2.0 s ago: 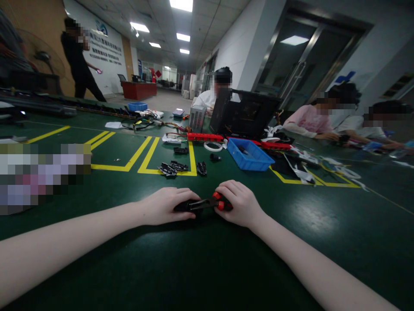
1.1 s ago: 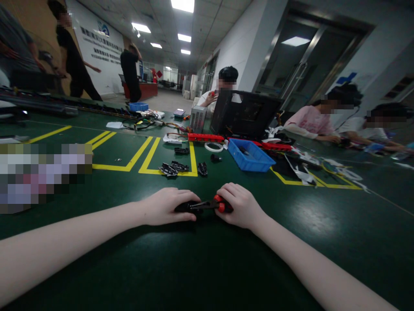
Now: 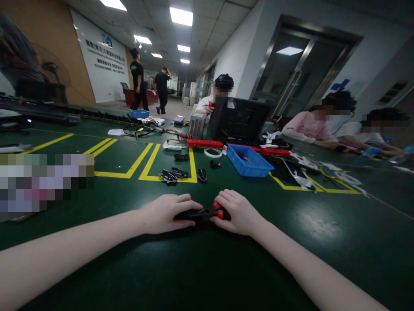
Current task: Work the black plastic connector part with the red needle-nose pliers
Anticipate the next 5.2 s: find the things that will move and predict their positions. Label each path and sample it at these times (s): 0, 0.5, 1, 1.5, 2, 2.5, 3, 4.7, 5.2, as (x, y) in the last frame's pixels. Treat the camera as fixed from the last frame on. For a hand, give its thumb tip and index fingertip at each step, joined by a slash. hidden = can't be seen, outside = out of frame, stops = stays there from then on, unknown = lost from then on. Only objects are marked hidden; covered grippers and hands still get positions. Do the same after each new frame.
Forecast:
red and black needle-nose pliers: (213, 212) (214, 211) (213, 211) (212, 210) (220, 210) (224, 209) (222, 198) hidden hidden
black plastic connector part: (186, 215) (187, 214) (187, 214) (188, 213) (191, 209) (191, 212) (187, 209) (181, 207) (181, 201)
left hand: (193, 224)/(203, 209) (195, 224)/(203, 211) (194, 223)/(203, 208) (194, 221)/(203, 207) (196, 218)/(205, 203) (191, 217)/(200, 204) (189, 216)/(194, 207) (185, 210)/(191, 208) (184, 204)/(189, 202)
right hand: (211, 217)/(216, 208) (212, 216)/(218, 208) (211, 216)/(215, 205) (214, 223)/(207, 198) (228, 216)/(221, 194) (234, 213)/(228, 189) (231, 207)/(228, 185) unknown

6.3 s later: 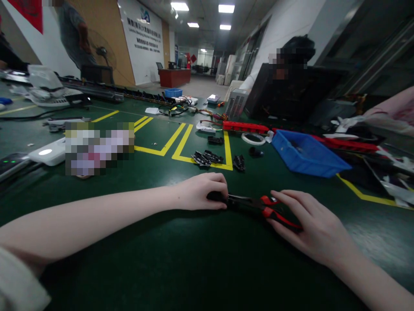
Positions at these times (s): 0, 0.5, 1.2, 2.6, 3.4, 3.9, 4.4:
red and black needle-nose pliers: (260, 205) (262, 207) (262, 210) stops
black plastic connector part: (220, 198) (220, 200) (222, 198) (222, 206) stops
left hand: (223, 207)/(225, 202) (224, 207)/(227, 204) (225, 207)/(239, 197) (227, 220)/(235, 200) (228, 216)/(247, 199) (229, 217)/(247, 199) (228, 216)/(243, 195)
right hand: (272, 217)/(270, 193) (275, 218)/(273, 195) (272, 220)/(271, 200) (273, 225)/(271, 202) stops

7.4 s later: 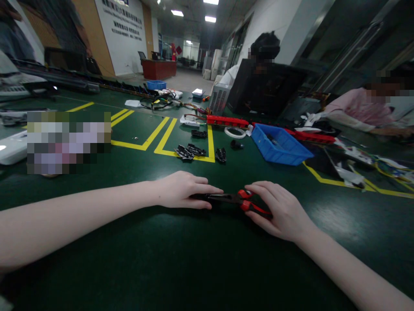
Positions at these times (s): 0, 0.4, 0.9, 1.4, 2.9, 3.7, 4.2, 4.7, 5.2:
left hand: (209, 206)/(223, 193) (209, 205)/(223, 190) (209, 205)/(221, 189) (209, 204)/(222, 189) (208, 204)/(215, 190) (207, 204)/(216, 189) (205, 200)/(208, 194) (205, 200)/(209, 198) (202, 201)/(207, 198)
right hand: (247, 209)/(246, 189) (249, 208)/(247, 188) (247, 207)/(246, 187) (247, 209)/(246, 190) (254, 208)/(252, 186) (251, 207)/(250, 190) (253, 205)/(253, 185) (250, 205)/(248, 186) (250, 207)/(249, 187)

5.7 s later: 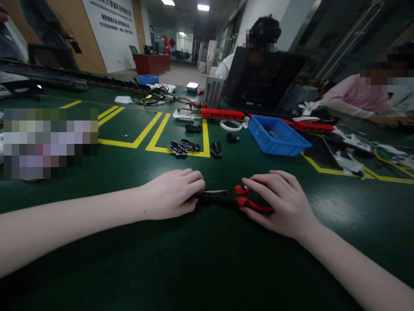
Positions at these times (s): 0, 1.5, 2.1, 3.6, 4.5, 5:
red and black needle-nose pliers: (234, 196) (233, 199) (233, 199) (243, 204) stops
black plastic connector part: (199, 197) (193, 202) (193, 198) (209, 199) stops
left hand: (196, 199)/(200, 196) (194, 216)/(191, 203) (179, 201)/(184, 202) (196, 203)/(201, 204) (200, 201)/(203, 201) (201, 201)/(205, 202)
right hand: (247, 202)/(242, 180) (244, 205)/(241, 183) (244, 205)/(241, 184) (259, 211)/(249, 190) stops

